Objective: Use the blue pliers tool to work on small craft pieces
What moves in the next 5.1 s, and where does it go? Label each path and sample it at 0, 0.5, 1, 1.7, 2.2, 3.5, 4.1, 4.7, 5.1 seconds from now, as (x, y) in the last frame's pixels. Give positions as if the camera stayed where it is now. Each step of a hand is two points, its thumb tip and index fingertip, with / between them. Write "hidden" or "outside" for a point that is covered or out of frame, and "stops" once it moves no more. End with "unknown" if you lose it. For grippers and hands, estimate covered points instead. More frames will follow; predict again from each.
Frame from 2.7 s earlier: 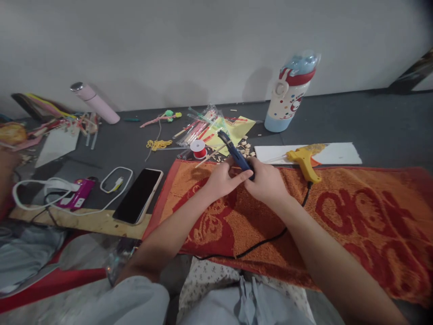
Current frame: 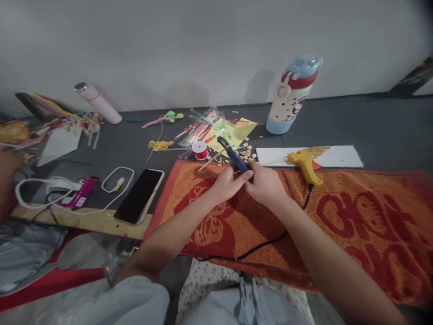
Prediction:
blue cutting pliers: (233, 157) (240, 154) (241, 157) (239, 157) (243, 159) (239, 162) stops
thin wooden stick: (208, 162) (214, 158) (222, 151) (219, 155) (219, 156) stops
left hand: (255, 171)/(249, 166) (245, 168)/(241, 172) (223, 154)/(226, 155) (222, 156)/(227, 159) (233, 155)/(226, 163) (227, 161)/(223, 164) (230, 159)/(221, 162) (230, 161)/(222, 163) (231, 162)/(224, 165)
right hand: (246, 176)/(244, 169) (250, 174)/(252, 165) (248, 174)/(252, 160) (244, 174)/(246, 161) (247, 177)/(248, 159) (249, 177)/(252, 169) (247, 176)/(252, 171) stops

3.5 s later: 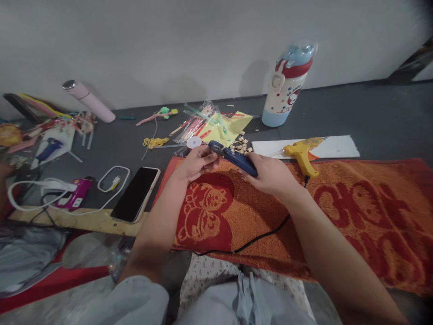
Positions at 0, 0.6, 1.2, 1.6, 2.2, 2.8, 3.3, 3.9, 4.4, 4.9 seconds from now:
blue cutting pliers: (234, 157) (233, 157) (234, 157) (235, 158) (237, 148) (230, 150) (230, 151) (234, 150) (232, 153) (231, 155)
thin wooden stick: (208, 154) (209, 152) (209, 152) (210, 152) (217, 147) (202, 157) (201, 157) (214, 147) (214, 148) hidden
left hand: (220, 156)/(217, 159) (223, 153)/(215, 157) (224, 155)/(216, 158) (225, 157)/(219, 160) (233, 157)/(226, 165) (250, 163)/(246, 162) (249, 163)/(247, 162) (215, 151)/(216, 147) (217, 150)/(219, 158) (216, 151)/(214, 161)

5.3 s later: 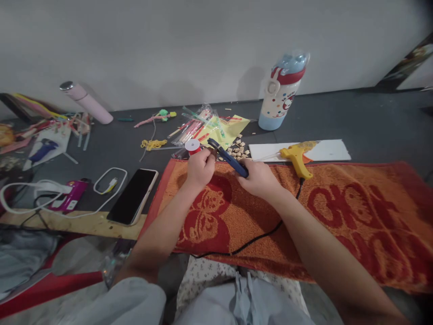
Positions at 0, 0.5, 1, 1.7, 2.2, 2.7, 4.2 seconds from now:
left hand: (213, 153)/(208, 164) (213, 153)/(212, 162) (215, 146)/(217, 160) (220, 149)/(213, 163) (220, 146)/(216, 161) (218, 145)/(217, 158) (213, 152)/(214, 160)
right hand: (237, 174)/(236, 169) (235, 172)/(239, 167) (237, 171)/(239, 154) (237, 172)/(240, 160) (238, 172)/(240, 160) (238, 172)/(241, 161) (235, 171)/(242, 168)

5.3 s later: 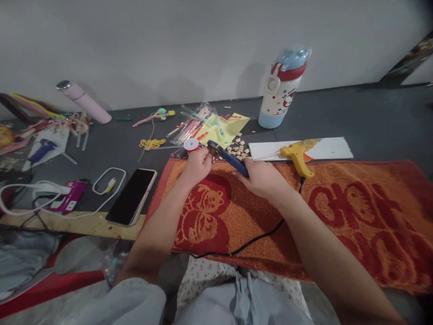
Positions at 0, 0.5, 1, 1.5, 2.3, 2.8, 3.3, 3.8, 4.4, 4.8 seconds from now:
left hand: (211, 153)/(211, 162) (211, 154)/(212, 162) (211, 153)/(211, 161) (211, 152)/(211, 161) (211, 152)/(207, 161) (218, 146)/(213, 162) (220, 147)/(215, 161) (220, 145)/(212, 160) (213, 152)/(212, 162) (217, 148)/(216, 158)

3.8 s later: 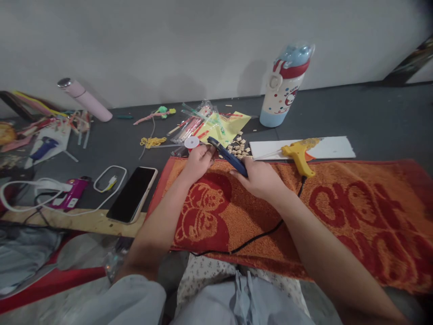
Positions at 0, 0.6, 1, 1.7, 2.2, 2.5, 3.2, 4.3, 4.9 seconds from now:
blue cutting pliers: (228, 156) (229, 156) (229, 156) (235, 147) (257, 136) (252, 138) (256, 140) (255, 141) (264, 141)
thin wooden stick: hidden hidden hidden hidden (239, 163) (239, 165) (239, 164) (237, 161) (224, 154)
left hand: (220, 144)/(213, 158) (214, 150)/(212, 160) (217, 146)/(217, 157) (222, 146)/(223, 159) (236, 165)/(240, 167) (237, 167)/(241, 169) (237, 169)/(240, 172) (236, 164)/(235, 170) (223, 153)/(225, 159)
right hand: (232, 171)/(241, 168) (231, 171)/(241, 169) (231, 173)/(240, 166) (232, 168)/(238, 159) (241, 159)/(242, 152) (240, 162)/(242, 154) (239, 163)/(242, 148) (238, 164)/(240, 152) (245, 157)/(248, 145)

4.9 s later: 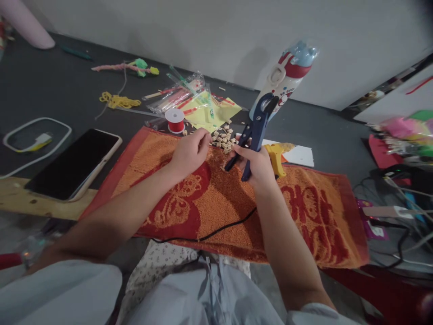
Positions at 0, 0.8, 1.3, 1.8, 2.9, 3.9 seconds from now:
blue cutting pliers: (255, 134) (258, 127) (252, 124) (229, 135) (221, 141) (224, 143)
thin wooden stick: (210, 138) (210, 138) (211, 134) (206, 127) stops
left hand: (210, 137)/(210, 144) (211, 131)/(215, 141) (211, 135)/(222, 141) (209, 124)/(212, 132) (202, 136)/(204, 144) (205, 129)/(203, 144)
right hand: (234, 145)/(237, 134) (234, 146)/(238, 134) (232, 150)/(237, 137) (232, 158)/(238, 137) (230, 163)/(230, 145) (224, 166)/(224, 161)

